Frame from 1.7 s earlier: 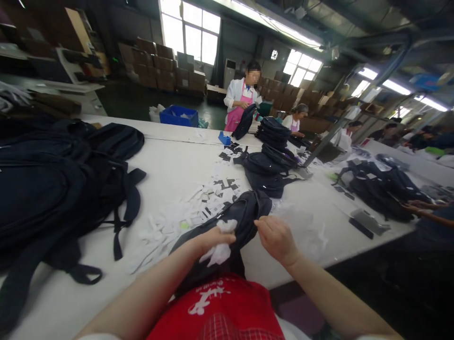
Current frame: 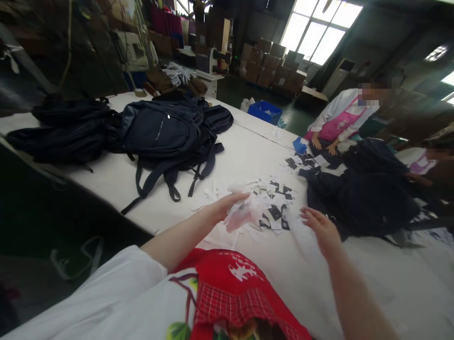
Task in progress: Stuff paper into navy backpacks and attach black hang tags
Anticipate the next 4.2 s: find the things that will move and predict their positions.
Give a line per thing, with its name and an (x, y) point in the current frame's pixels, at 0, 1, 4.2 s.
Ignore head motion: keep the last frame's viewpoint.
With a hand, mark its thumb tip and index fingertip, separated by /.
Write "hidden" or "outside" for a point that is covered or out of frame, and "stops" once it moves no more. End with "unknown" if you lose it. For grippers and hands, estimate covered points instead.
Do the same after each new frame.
navy backpack: (162, 130) (162, 130) (267, 206)
crumpled white wad: (245, 212) (209, 248) (262, 186)
white stuffing paper sheet: (302, 231) (284, 204) (249, 241)
left hand: (251, 196)/(252, 204) (216, 243)/(222, 242) (285, 179)/(272, 183)
right hand: (296, 214)/(294, 210) (307, 190)/(301, 192) (249, 234)/(252, 239)

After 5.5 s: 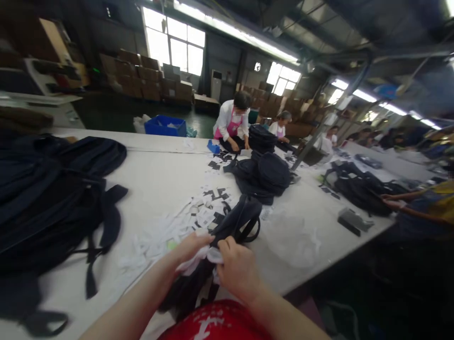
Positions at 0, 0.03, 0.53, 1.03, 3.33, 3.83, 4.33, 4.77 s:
navy backpack: (216, 247) (217, 246) (221, 241) (214, 254) (214, 272) (207, 254) (210, 265) (208, 292)
crumpled white wad: (188, 263) (190, 261) (193, 261) (176, 274) hidden hidden hidden (213, 251)
white stuffing paper sheet: (214, 256) (214, 256) (213, 251) (255, 200) hidden hidden hidden hidden
left hand: (218, 239)/(217, 242) (219, 238)/(218, 242) (218, 232)/(218, 237) (200, 263)/(187, 270) (203, 228)/(205, 237) unknown
right hand: (221, 260)/(220, 252) (222, 260)/(220, 251) (220, 251)/(221, 244) (252, 197)/(252, 200) unknown

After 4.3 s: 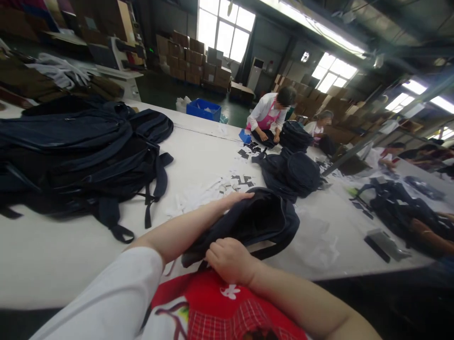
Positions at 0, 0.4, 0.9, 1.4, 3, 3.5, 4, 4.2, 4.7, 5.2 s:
navy backpack: (248, 227) (248, 243) (250, 243) (244, 241) (226, 232) (172, 247) (179, 241) (186, 221) (186, 214) (175, 234)
crumpled white wad: hidden (251, 218) (260, 235) (258, 231) hidden hidden (192, 218) (203, 213) (209, 207) (188, 233)
black hang tag set: hidden hidden hidden hidden hidden hidden hidden hidden (242, 205) (254, 195)
left hand: (256, 194)/(254, 199) (269, 221)/(266, 223) (276, 249)/(260, 247) (270, 242)/(261, 243) unknown
right hand: (206, 260)/(211, 264) (276, 225)/(279, 232) (293, 205)/(297, 212) (281, 203)/(287, 208) (226, 223)/(222, 217) (223, 238)/(223, 198) (194, 228)/(193, 221) (234, 208)/(233, 208) (241, 200)/(243, 200) (250, 186)/(248, 188)

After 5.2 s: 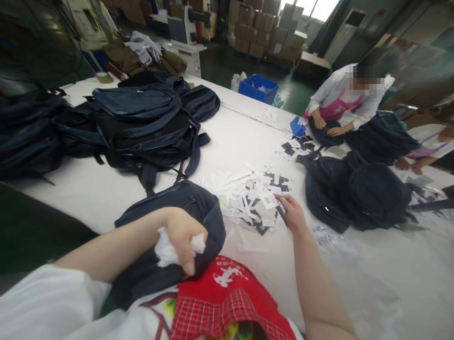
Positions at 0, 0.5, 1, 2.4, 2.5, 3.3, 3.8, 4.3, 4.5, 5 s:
navy backpack: (169, 236) (168, 224) stops
crumpled white wad: (174, 247) (220, 214) (230, 226) (260, 257) (259, 268) (252, 272) (229, 272) (240, 273) (239, 271) (242, 278)
black hang tag set: (282, 212) (274, 224) (268, 234) (287, 262) (290, 270) (276, 258) (271, 268) (269, 265) (265, 263) (275, 277)
left hand: (219, 221)/(220, 214) (255, 239)/(261, 204) (258, 257)/(262, 243) (268, 262)/(269, 240) (271, 274)/(272, 252) (262, 266)/(266, 267) (260, 270)/(262, 274) (268, 267)/(273, 255) (265, 271)/(272, 256) (265, 282)/(266, 269)
right hand: (281, 199)/(278, 199) (267, 236)/(262, 226) unknown

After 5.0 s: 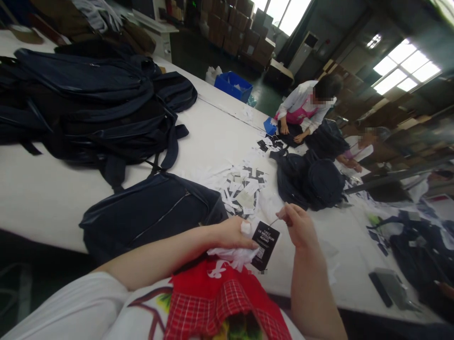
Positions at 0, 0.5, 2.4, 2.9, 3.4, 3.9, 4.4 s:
navy backpack: (152, 215) (152, 215) (163, 213) (163, 212) (163, 212) (153, 212) (158, 216)
crumpled white wad: (236, 252) (236, 243) (197, 229) (190, 230) (201, 229) (214, 226) (184, 221)
black hang tag set: (264, 246) (264, 250) (236, 218) (230, 224) (224, 229) (229, 232) (234, 229)
left hand: (257, 250)/(255, 242) (255, 237)/(253, 228) (212, 232)/(213, 230) (211, 224)/(211, 227) unknown
right hand: (287, 205)/(285, 215) (286, 224)/(283, 202) (214, 234)/(224, 209) (220, 239)/(221, 222) (222, 233)/(221, 228) (229, 234)/(220, 229) (235, 224)/(230, 221)

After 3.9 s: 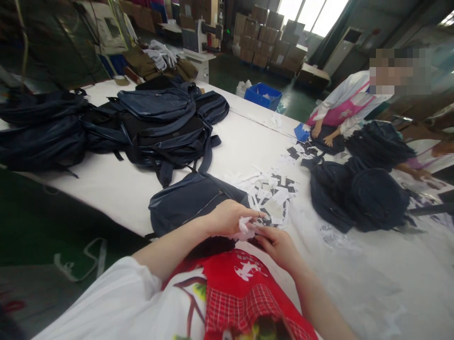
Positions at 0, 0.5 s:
crumpled white wad: (245, 228) (221, 218)
left hand: (252, 228)/(259, 218) (241, 204)/(247, 197)
right hand: (260, 238)/(251, 232) (266, 229)/(260, 226)

